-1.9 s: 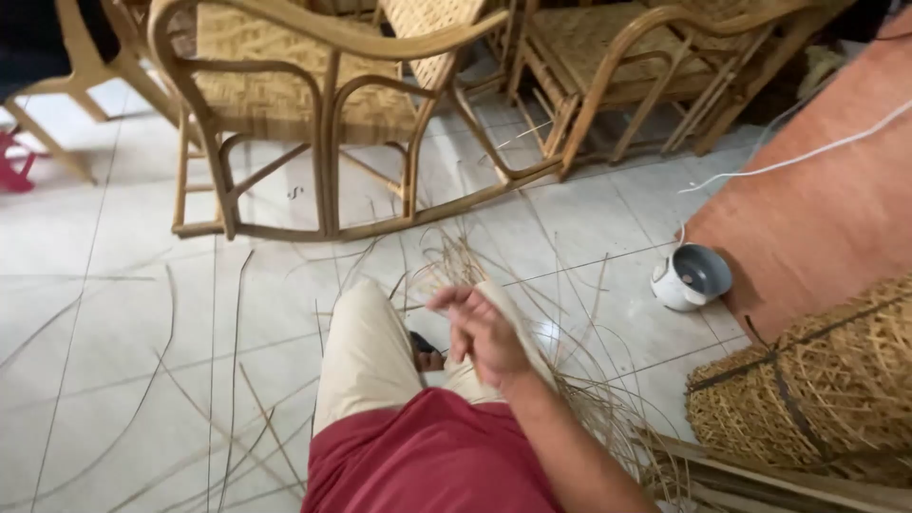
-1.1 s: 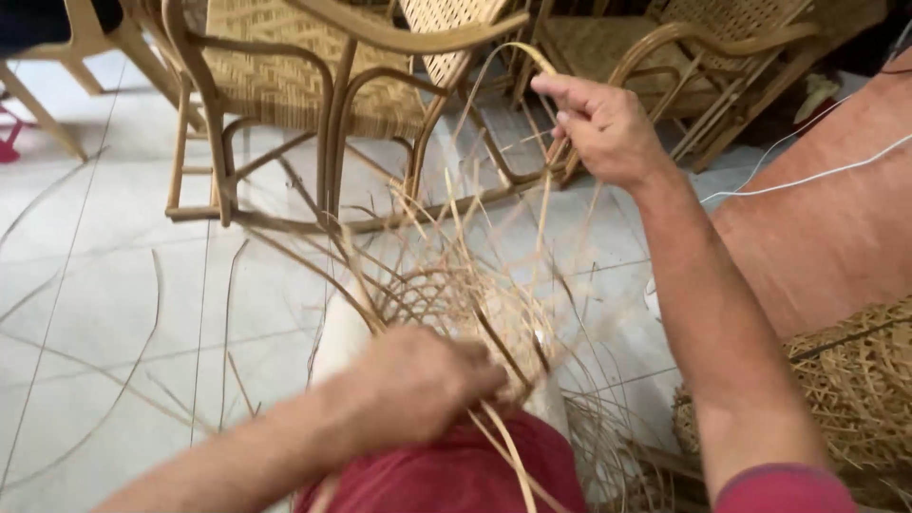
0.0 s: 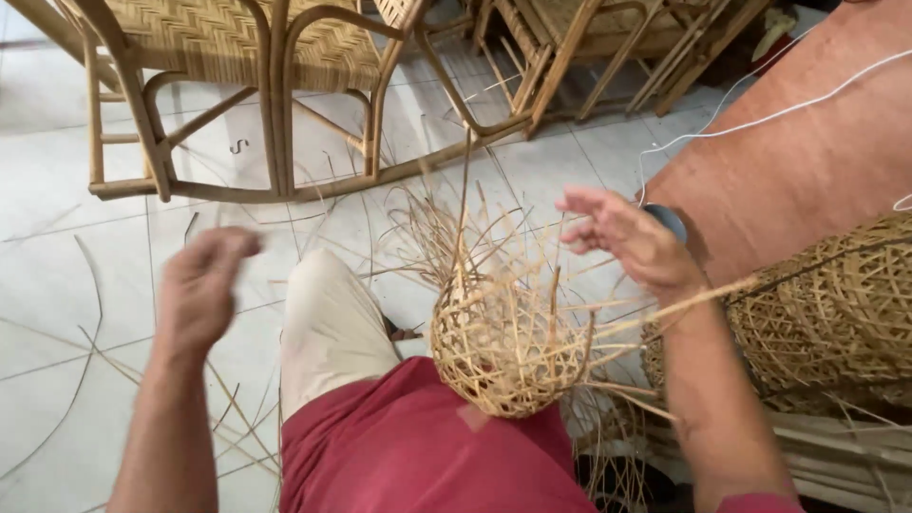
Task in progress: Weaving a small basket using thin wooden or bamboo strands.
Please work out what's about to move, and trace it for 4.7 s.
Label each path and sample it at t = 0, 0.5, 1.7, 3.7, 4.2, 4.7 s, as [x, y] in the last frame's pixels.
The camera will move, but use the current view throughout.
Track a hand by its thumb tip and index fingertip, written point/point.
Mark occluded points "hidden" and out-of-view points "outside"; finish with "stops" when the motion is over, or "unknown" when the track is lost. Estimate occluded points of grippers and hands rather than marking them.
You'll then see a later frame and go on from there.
small unfinished woven basket: [506, 342] [523, 354] [482, 336] [499, 337] [501, 353] [489, 365]
long thin bamboo strand: hidden hidden hidden hidden outside [174, 321]
left hand: [246, 253]/[260, 248] [364, 402]/[372, 375] [421, 324]/[413, 333] unknown
right hand: [594, 236]/[560, 210] [574, 403]/[517, 406] [544, 347]/[574, 282] [513, 339]/[539, 281] [513, 359]/[540, 301] [509, 352]/[526, 308]

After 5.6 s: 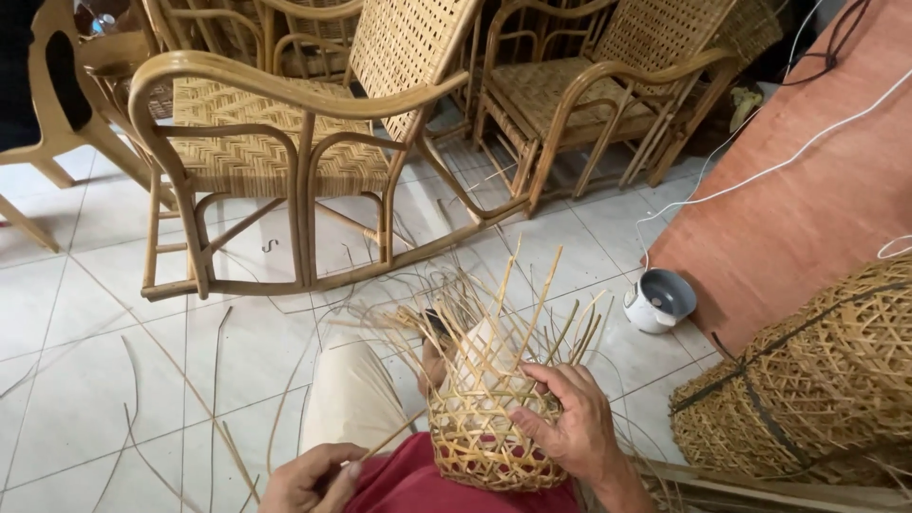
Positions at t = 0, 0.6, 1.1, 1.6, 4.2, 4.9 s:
small unfinished woven basket: [496, 427] [495, 428] [493, 424] [444, 402] [458, 411] [472, 418]
long thin bamboo strand: [382, 443] [390, 431] [412, 408] [414, 502] [119, 278] [420, 371]
left hand: [358, 469]/[365, 460] [373, 451]/[382, 432] [411, 412]/[409, 405] [432, 482]/[419, 426] [151, 460]/[167, 441] [415, 381]/[418, 372]
right hand: [511, 412]/[524, 367] [508, 415]/[521, 370] [502, 416]/[516, 365] [479, 427]/[502, 395] [488, 393]/[495, 372] [499, 394]/[495, 372]

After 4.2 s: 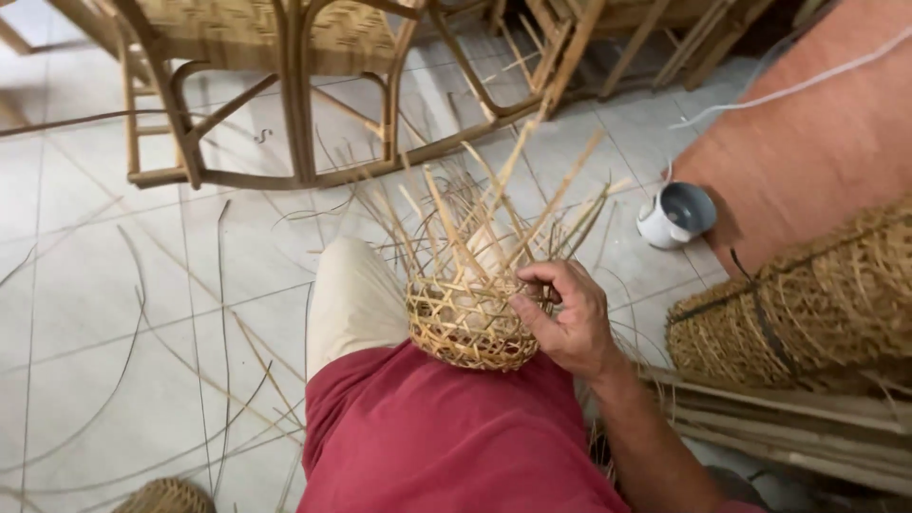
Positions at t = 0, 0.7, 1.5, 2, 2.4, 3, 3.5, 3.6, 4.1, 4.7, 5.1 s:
small unfinished woven basket: [476, 313] [490, 322] [492, 329] [500, 330] [497, 329] [498, 333] [499, 333] [500, 336] [498, 336] [494, 336] [489, 334]
long thin bamboo strand: [74, 120] [437, 268] [463, 280] [493, 285] [487, 289] [482, 297] [489, 299] [491, 301] [493, 301] [481, 305] [475, 300]
left hand: [144, 335]/[158, 316] [432, 279]/[436, 269] [465, 285]/[474, 286] [483, 291]/[490, 285] [478, 298]/[471, 302] [475, 307]/[470, 309] [483, 306]/[487, 304] [485, 307]/[487, 304] [488, 306]/[488, 307] [475, 306]/[471, 304] [464, 308]/[463, 305]
right hand: [510, 296]/[519, 276] [521, 299]/[519, 276] [523, 309]/[521, 285] [532, 292]/[523, 273] [523, 293]/[511, 283] [508, 296]/[512, 291] [505, 300]/[516, 297] [506, 305]/[513, 298] [515, 302]/[514, 298] [514, 305]/[513, 302] [501, 306]/[499, 296]

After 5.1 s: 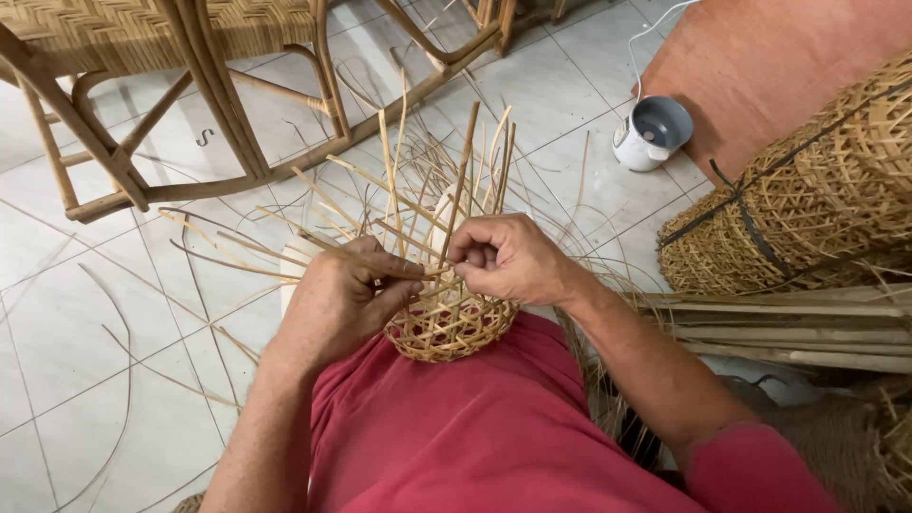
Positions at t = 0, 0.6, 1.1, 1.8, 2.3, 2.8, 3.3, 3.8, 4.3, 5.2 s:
long thin bamboo strand: [428, 275] [428, 275] [429, 278] [437, 266] [428, 263] [427, 261] [435, 256] [426, 264] stops
left hand: [413, 286]/[413, 283] [412, 288]/[414, 283] [412, 289]/[413, 285] [428, 275]/[432, 269] [415, 280]/[419, 275] [409, 270]/[408, 268] [413, 272]/[416, 269] [408, 278]/[406, 275] [406, 274]/[412, 274] [406, 279]/[413, 278]
right hand: [459, 275]/[455, 266] [455, 265]/[456, 265] [454, 282]/[453, 269] [456, 268]/[454, 258] [458, 260]/[449, 257] [457, 261]/[446, 250] [490, 251]/[477, 223] [460, 255]/[454, 250] [463, 259]/[459, 253] [467, 254]/[479, 237]

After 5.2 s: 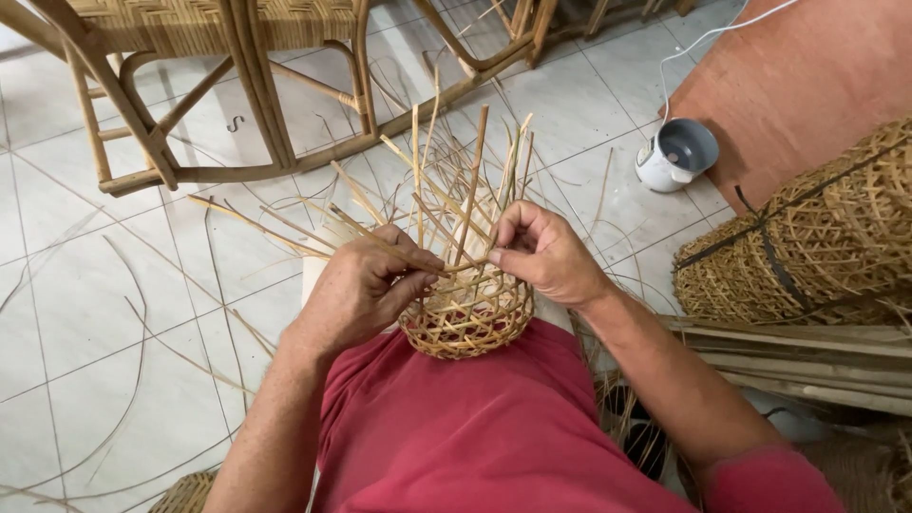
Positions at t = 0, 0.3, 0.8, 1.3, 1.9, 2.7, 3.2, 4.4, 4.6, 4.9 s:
long thin bamboo strand: [453, 269] [460, 270] [465, 271] [466, 278] [461, 272] [463, 277] [472, 272] [475, 271] [478, 270] [484, 263]
left hand: [431, 278]/[437, 277] [436, 280]/[445, 275] [440, 280]/[451, 273] [440, 293]/[451, 280] [439, 281]/[443, 286] [443, 284]/[451, 278] [459, 277]/[452, 279] [459, 279]/[450, 282] [463, 280]/[462, 281] [474, 271]/[470, 271]
right hand: [489, 257]/[503, 241] [494, 259]/[510, 245] [495, 260]/[513, 246] [494, 263]/[506, 248] [499, 261]/[519, 249] stops

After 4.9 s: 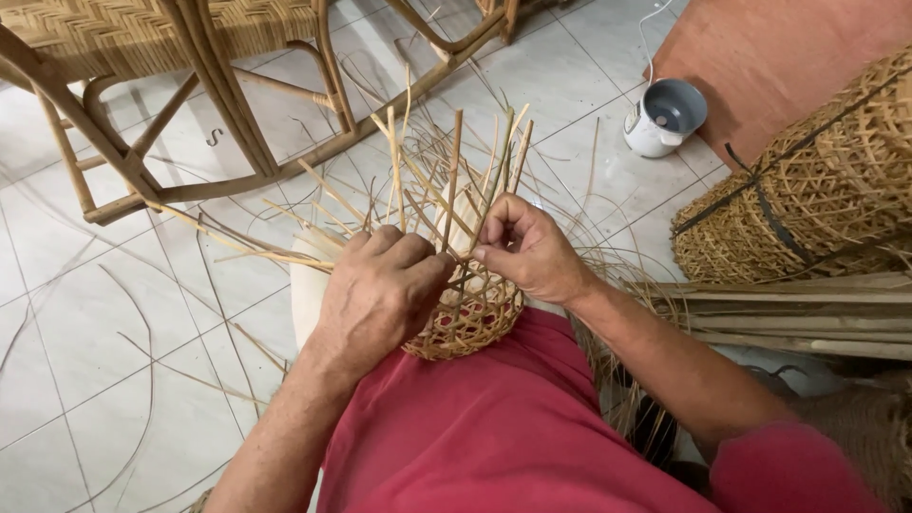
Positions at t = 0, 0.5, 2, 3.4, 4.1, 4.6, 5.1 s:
left hand: [445, 268]/[442, 269] [447, 257]/[442, 267] [460, 259]/[454, 261] [450, 268]/[446, 273] [441, 278]/[441, 255] [440, 280]/[437, 269] [445, 231]/[455, 211]
right hand: [474, 255]/[492, 239] [477, 261]/[482, 246] [512, 262]/[508, 226] [482, 277]/[467, 231] [481, 268]/[465, 246] [474, 258]/[469, 268] [472, 257]/[471, 266]

